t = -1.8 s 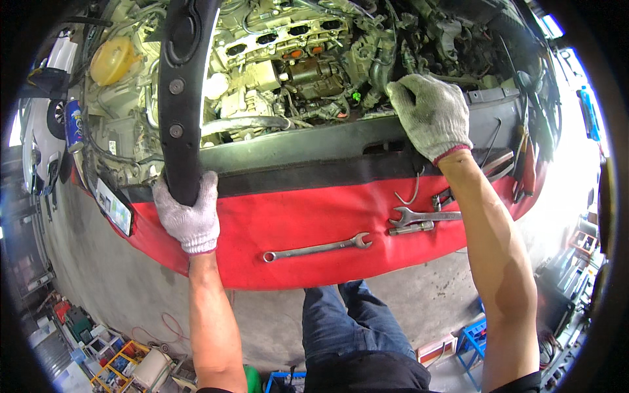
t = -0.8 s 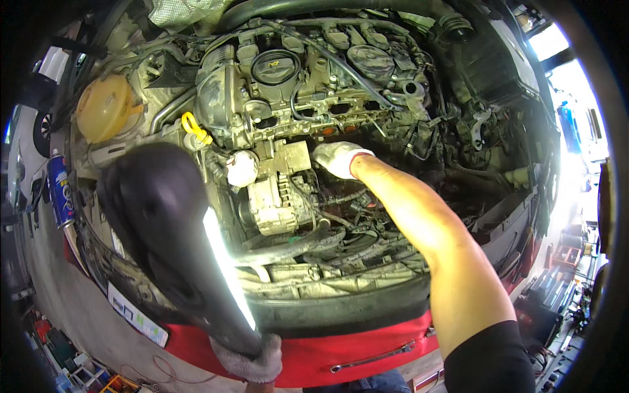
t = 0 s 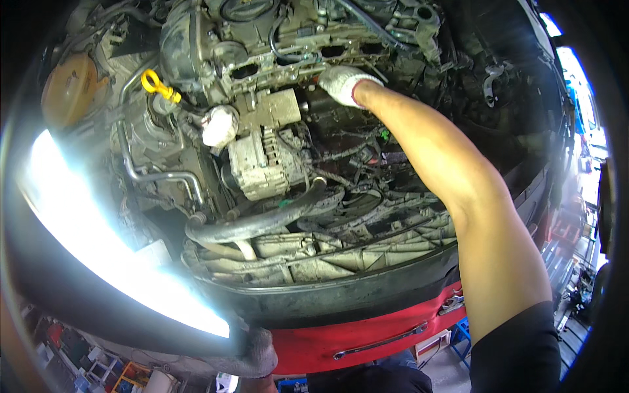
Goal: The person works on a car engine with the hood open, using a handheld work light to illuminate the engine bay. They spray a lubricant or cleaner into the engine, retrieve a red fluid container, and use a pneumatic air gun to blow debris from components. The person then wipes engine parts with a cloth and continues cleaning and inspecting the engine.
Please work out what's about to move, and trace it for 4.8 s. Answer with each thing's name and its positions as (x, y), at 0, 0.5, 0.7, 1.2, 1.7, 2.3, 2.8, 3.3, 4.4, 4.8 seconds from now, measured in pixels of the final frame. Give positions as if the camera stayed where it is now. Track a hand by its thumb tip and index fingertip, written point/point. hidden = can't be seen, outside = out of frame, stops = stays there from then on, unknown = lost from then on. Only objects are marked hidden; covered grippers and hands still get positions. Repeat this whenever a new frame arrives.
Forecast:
black handheld LED work light: (98, 260) (121, 247) (174, 201) (347, 210) (319, 181) (107, 169) (140, 146) (409, 174) (404, 171) (409, 163)
left hand: (247, 334)/(206, 318) (242, 331)/(182, 301) (219, 318)/(165, 310) (275, 318)/(249, 268) (282, 309)/(203, 263) (147, 290)/(99, 263) (161, 300)/(105, 275) (346, 275)/(344, 221) (396, 258)/(345, 192) (406, 239)/(344, 177)
right hand: (322, 84)/(328, 86) (410, 177)/(410, 149) (447, 180)/(445, 158) (444, 182)/(448, 181) (444, 183)/(451, 185) (451, 183)/(454, 181) (447, 190)/(453, 193) (442, 197)/(449, 196) (446, 201)/(445, 192) (454, 200)/(452, 192)

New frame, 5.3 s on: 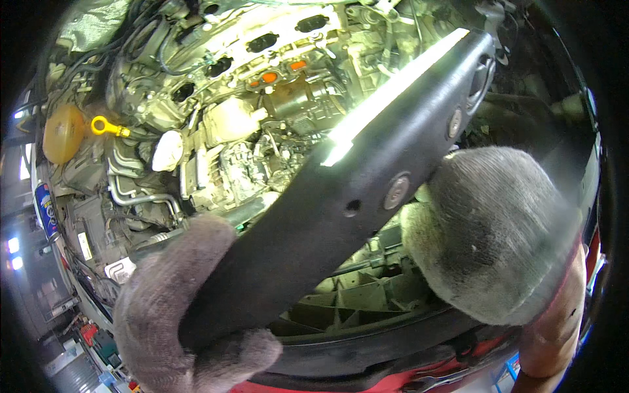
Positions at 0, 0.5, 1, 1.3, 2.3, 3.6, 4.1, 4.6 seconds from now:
black handheld LED work light: (354, 187) (355, 204) (357, 200) (352, 205) (333, 165) (434, 192) (424, 171) (425, 166)
left hand: (273, 342)/(171, 224) (295, 365)/(240, 209) (296, 363)/(261, 224) (268, 367)/(231, 240) (257, 362)/(229, 249) (287, 348)/(265, 226) (294, 359)/(257, 230) (301, 369)/(265, 223)
right hand: (443, 220)/(446, 205) (441, 220)/(444, 205) (451, 215)/(452, 203) (446, 211)/(448, 199) (436, 207)/(438, 197) (443, 210)/(442, 200) (435, 209)/(432, 199) (420, 228)/(411, 190)

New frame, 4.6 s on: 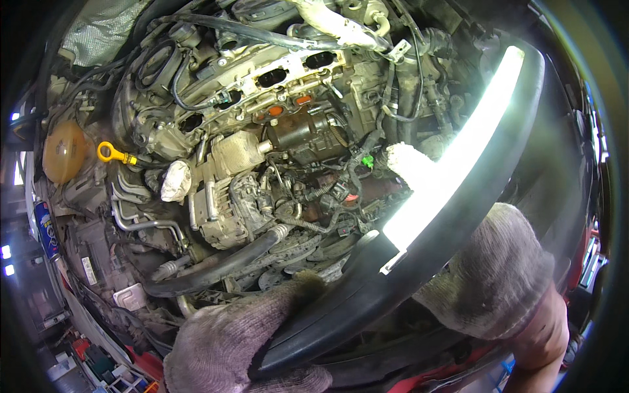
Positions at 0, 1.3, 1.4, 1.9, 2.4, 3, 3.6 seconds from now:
black handheld LED work light: (432, 221) (419, 234) (419, 235) (422, 232) (433, 242) (431, 245) (430, 237)
left hand: (334, 383)/(302, 270) (311, 364)/(281, 271) (317, 362)/(289, 271) (315, 352)/(300, 265) (329, 355)/(305, 274) (323, 357)/(320, 274) (318, 355)/(315, 273)
right hand: (424, 264)/(416, 231) (440, 293)/(420, 261) (440, 294)/(421, 263) (430, 293)/(415, 262) (429, 243)/(425, 207) (419, 246)/(420, 215) (415, 249)/(420, 222)

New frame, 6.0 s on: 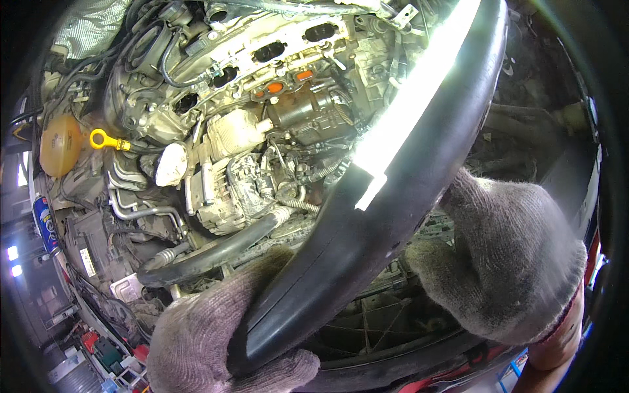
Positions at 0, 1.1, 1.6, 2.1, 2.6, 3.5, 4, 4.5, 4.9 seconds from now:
black handheld LED work light: (393, 177) (421, 132) (307, 320) (253, 286) (252, 277) (196, 276) (168, 270) (114, 274) (106, 274)
thin metal hook pick: hidden hidden hidden hidden hidden (572, 268) (561, 286) hidden (222, 129)
left hand: (310, 365)/(269, 260) (315, 312)/(269, 218) (281, 390)/(223, 336) (259, 357)/(235, 321) (255, 352)/(247, 326) (226, 354)/(225, 331) (210, 346)/(210, 324) (167, 349)/(166, 330) (122, 342)/(131, 316)
right hand: (431, 247)/(409, 161) (424, 205)/(444, 157) outside outside (425, 379)/(434, 361) (531, 257)/(543, 234) (532, 259)/(530, 252) (549, 316)/(541, 260) (273, 118)/(287, 114)

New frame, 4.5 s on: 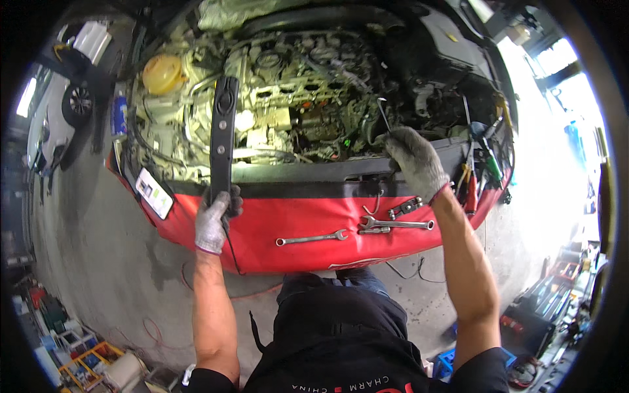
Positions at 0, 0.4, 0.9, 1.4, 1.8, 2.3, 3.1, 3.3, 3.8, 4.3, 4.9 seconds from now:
black handheld LED work light: (223, 140) (225, 136) (215, 136) (213, 145) (224, 142) (228, 140) (226, 128) (220, 128) stops
thin metal hook pick: (384, 116) (294, 109) (280, 94) (271, 98) hidden hidden hidden hidden hidden hidden hidden
left hand: (223, 194)/(226, 186) (215, 167)/(215, 166) (209, 161)/(204, 164) (194, 177)/(199, 178) (199, 177)/(201, 182) (201, 180)/(207, 186) (211, 169)/(207, 172) (206, 168)/(206, 169) (206, 168)/(207, 167) (208, 167)/(211, 164) (207, 166)/(211, 162)
right hand: (387, 146)/(385, 141) (310, 114)/(314, 115) (292, 105)/(302, 106) (301, 102)/(301, 102) (297, 107)/(298, 109) (283, 93)/(288, 90) (271, 99)/(279, 100) (271, 91)/(280, 89) (274, 91)/(284, 90) (282, 88)/(289, 92) (282, 91)/(287, 94)

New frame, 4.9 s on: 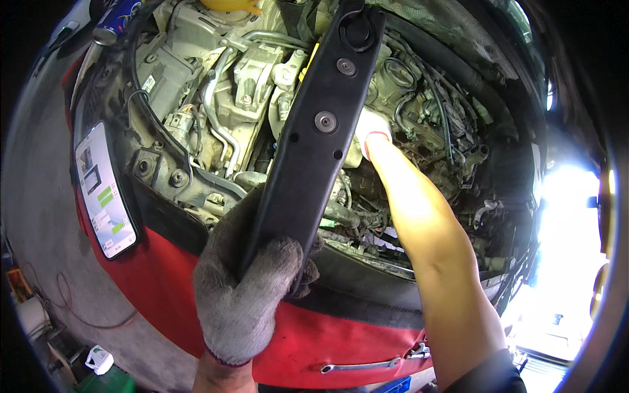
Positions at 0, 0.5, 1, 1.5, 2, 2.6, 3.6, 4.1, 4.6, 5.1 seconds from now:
black handheld LED work light: (320, 142) (319, 143) (308, 138) (299, 145) (303, 143) (308, 148) (315, 143) (311, 143) (300, 141) (305, 143)
left hand: (272, 231)/(255, 198) (286, 243)/(270, 200) (262, 230)/(256, 200) (261, 228)/(249, 197) (262, 230)/(249, 198) (262, 221)/(250, 197) (276, 238)/(244, 199) (278, 235)/(248, 199) (263, 235)/(231, 202) (268, 234)/(237, 200)
right hand: (351, 112)/(349, 119) (358, 115)/(360, 121) (357, 128)/(361, 127) (357, 123)/(362, 125) (360, 127)/(360, 125) (357, 107)/(353, 111) (341, 127)/(343, 130) (358, 115)/(350, 120) (356, 114)/(361, 121) (353, 115)/(357, 117)

